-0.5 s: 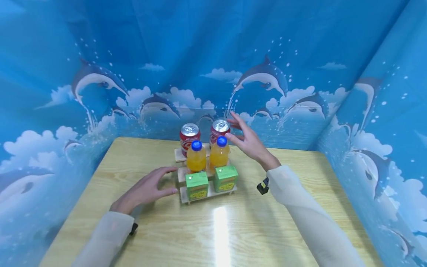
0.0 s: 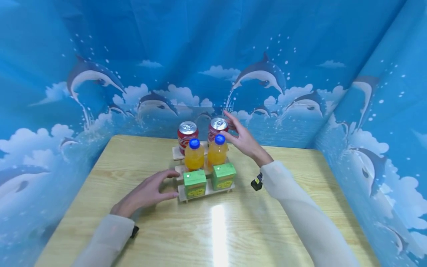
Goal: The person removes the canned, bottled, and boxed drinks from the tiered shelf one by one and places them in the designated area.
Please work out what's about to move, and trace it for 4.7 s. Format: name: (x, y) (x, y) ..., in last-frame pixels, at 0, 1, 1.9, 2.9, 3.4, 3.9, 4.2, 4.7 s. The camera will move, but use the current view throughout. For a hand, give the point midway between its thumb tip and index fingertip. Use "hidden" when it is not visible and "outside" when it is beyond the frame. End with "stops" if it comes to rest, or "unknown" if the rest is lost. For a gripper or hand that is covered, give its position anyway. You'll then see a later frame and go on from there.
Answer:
red and yellow soda can: (218, 131) (218, 131) (217, 131) (237, 130) (254, 135) (267, 142) (274, 145) (284, 152)
left hand: (179, 184) (183, 192) stops
right hand: (222, 121) (219, 125) (218, 124) (239, 119) (256, 124) (271, 130) (279, 134) (289, 142)

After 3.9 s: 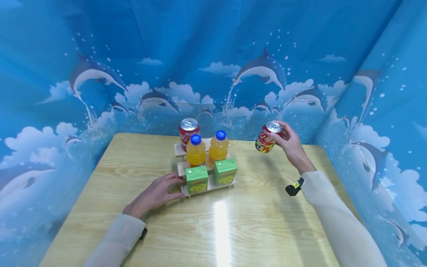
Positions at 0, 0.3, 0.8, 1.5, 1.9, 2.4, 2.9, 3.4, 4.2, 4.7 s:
red and yellow soda can: (268, 138) (275, 141) (285, 148) (294, 156) (296, 159) (296, 162) (295, 161) (292, 158) stops
right hand: (272, 126) (279, 130) (290, 138) (299, 147) (302, 151) (302, 153) (302, 153) (305, 144) (295, 123) (276, 115)

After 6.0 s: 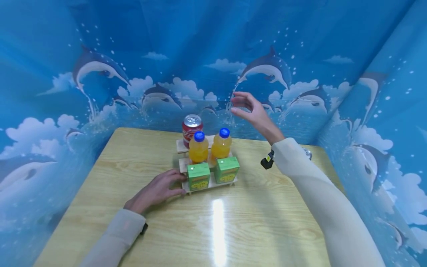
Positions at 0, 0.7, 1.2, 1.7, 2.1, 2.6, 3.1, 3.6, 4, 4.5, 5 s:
red and white soda can: (192, 129) (192, 129) (192, 129) (192, 129) (192, 129) (191, 129) (191, 129) (195, 124) (201, 121) (210, 118) (224, 116)
right hand: (233, 101) (206, 103) (193, 111) (190, 118) (188, 122) (186, 124) (188, 124) (192, 118) (199, 112) (209, 109) (223, 108)

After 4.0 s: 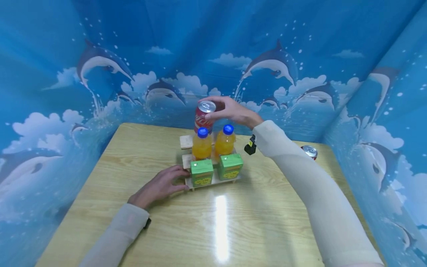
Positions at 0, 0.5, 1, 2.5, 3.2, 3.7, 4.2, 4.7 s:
red and white soda can: (205, 117) (214, 114) (228, 113) (266, 129) (275, 139) (278, 146) (279, 149) (279, 150)
right hand: (202, 109) (212, 106) (227, 104) (266, 118) (275, 129) (279, 135) (280, 139) unknown

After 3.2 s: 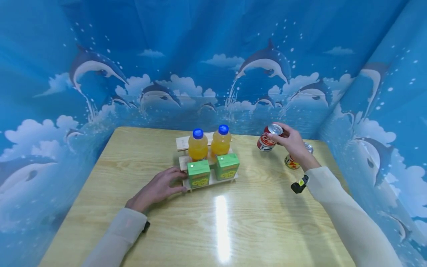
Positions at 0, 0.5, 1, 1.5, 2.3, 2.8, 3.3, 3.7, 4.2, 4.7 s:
red and white soda can: (270, 137) (272, 144) (274, 148) stops
right hand: (271, 127) (275, 133) (276, 137) unknown

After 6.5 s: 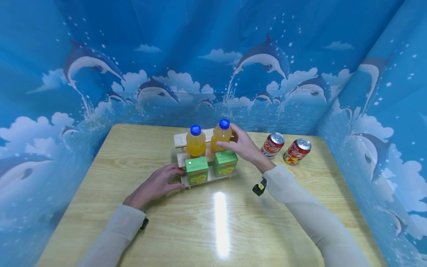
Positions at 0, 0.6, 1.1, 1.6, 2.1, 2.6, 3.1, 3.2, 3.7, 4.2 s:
orange soda bottle with blue cap: (222, 137) (226, 134) (234, 131) (244, 131) (250, 133) (253, 135) (252, 137) (252, 138) (249, 141) (249, 142)
right hand: (218, 134) (224, 128) (232, 124) (243, 123) (250, 125) (253, 128) (252, 130) (252, 130) (249, 132) (249, 134)

